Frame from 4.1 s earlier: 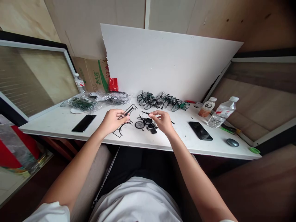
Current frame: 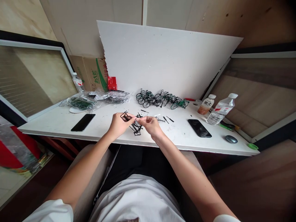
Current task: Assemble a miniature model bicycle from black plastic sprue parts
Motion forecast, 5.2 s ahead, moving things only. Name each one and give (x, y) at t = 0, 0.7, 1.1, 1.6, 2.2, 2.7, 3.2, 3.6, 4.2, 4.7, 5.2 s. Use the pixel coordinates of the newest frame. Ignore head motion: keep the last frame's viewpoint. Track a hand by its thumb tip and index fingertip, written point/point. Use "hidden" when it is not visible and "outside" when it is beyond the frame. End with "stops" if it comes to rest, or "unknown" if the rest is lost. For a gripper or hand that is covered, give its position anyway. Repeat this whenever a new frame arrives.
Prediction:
left hand: (136, 118)/(135, 118) (136, 119)/(135, 117) (136, 118)/(134, 118) (137, 117)/(134, 118) (138, 117)/(136, 117) (137, 115)/(136, 112) (140, 117)/(140, 116) (140, 119)/(141, 113) (143, 121)/(145, 117) (143, 121)/(144, 117) (143, 120)/(142, 117)
right hand: (135, 119)/(139, 122) (137, 117)/(138, 122) (138, 117)/(138, 121) (134, 119)/(139, 121) (140, 117)/(140, 111) (141, 116)/(138, 109) (148, 115)/(141, 118) (152, 113)/(142, 111) (153, 115)/(145, 116) (149, 115)/(144, 118) (148, 116)/(144, 117)

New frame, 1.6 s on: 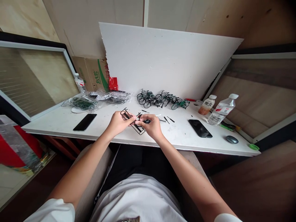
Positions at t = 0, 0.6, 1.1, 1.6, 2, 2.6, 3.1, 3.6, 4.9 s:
black plastic sprue frame: (133, 121) (134, 119) (133, 118) (135, 120) (136, 120) (138, 123) (137, 122) (136, 120) (139, 125)
left hand: (138, 117)/(135, 117) (139, 117)/(137, 117) (138, 115)/(137, 111) (140, 117)/(141, 115) (141, 118)/(142, 113) (144, 121)/(146, 117) (144, 120)/(145, 117) (144, 119)/(143, 117) (142, 121)/(142, 118)
right hand: (135, 119)/(140, 120) (141, 117)/(141, 111) (142, 116)/(139, 109) (148, 115)/(142, 117) (153, 113)/(143, 111) (154, 114)/(146, 116) (150, 114)/(145, 118) (149, 116)/(144, 117) (142, 121)/(146, 121)

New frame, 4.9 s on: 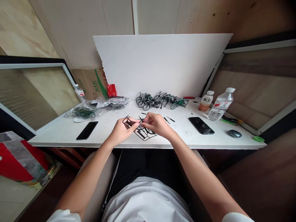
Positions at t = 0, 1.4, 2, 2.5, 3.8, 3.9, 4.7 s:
black plastic sprue frame: (139, 128) (136, 128) (136, 127) (132, 123) (132, 124) (133, 124) (135, 126)
left hand: (141, 124)/(141, 122) (140, 121)/(139, 120) (140, 120)/(139, 121) (138, 117)/(137, 117) (135, 116)/(135, 115) (136, 116)/(136, 114) (142, 120)/(138, 119)
right hand: (141, 124)/(146, 124) (140, 123)/(141, 124) (138, 127)/(143, 124) (141, 118)/(140, 111) (139, 119)/(140, 115) (141, 119)/(139, 116) (144, 117)/(143, 125)

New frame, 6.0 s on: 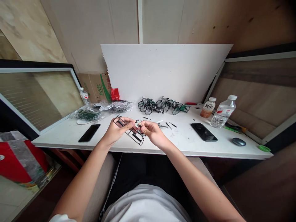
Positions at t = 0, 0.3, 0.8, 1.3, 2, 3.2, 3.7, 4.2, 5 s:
black plastic sprue frame: (130, 129) (131, 129) (132, 131) (137, 121) (136, 122) (133, 121) (131, 119) (134, 123) (136, 125)
left hand: (136, 123)/(134, 123) (134, 121)/(133, 121) (138, 124)/(137, 123) (140, 127)/(140, 126) (141, 128)/(141, 128) (139, 126)/(136, 126) (137, 124)/(134, 122) (138, 129)/(135, 127) (137, 130)/(134, 129)
right hand: (140, 127)/(142, 130) (137, 128)/(139, 130) (137, 139)/(138, 140) (138, 131)/(140, 132) (138, 130)/(143, 132) (137, 127)/(143, 124) (136, 133)/(133, 128) (134, 138)/(136, 134) (134, 147)/(135, 135)

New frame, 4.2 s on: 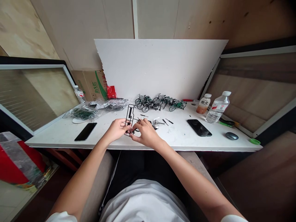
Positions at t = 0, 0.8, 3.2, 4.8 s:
black plastic sprue frame: (131, 121) (132, 122) (130, 114) (133, 112)
right hand: (131, 135)/(133, 131) (131, 144)/(132, 132) unknown

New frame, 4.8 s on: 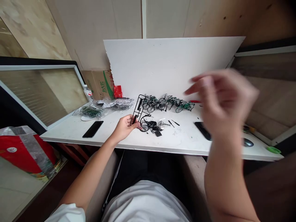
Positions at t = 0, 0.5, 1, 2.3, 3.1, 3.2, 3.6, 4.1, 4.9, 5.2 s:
black plastic sprue frame: (139, 112) (143, 118) (139, 113) (135, 112) (140, 113) (140, 114) (137, 112) (141, 114) (140, 113) (144, 112)
left hand: (142, 123)/(136, 122) (144, 124)/(141, 123) (142, 122)/(137, 123) (136, 121)/(133, 120) (142, 125)/(139, 120) (142, 128)/(139, 120) (142, 130)/(136, 121) (142, 126)/(138, 125) (142, 124)/(139, 122) (141, 122)/(140, 123)

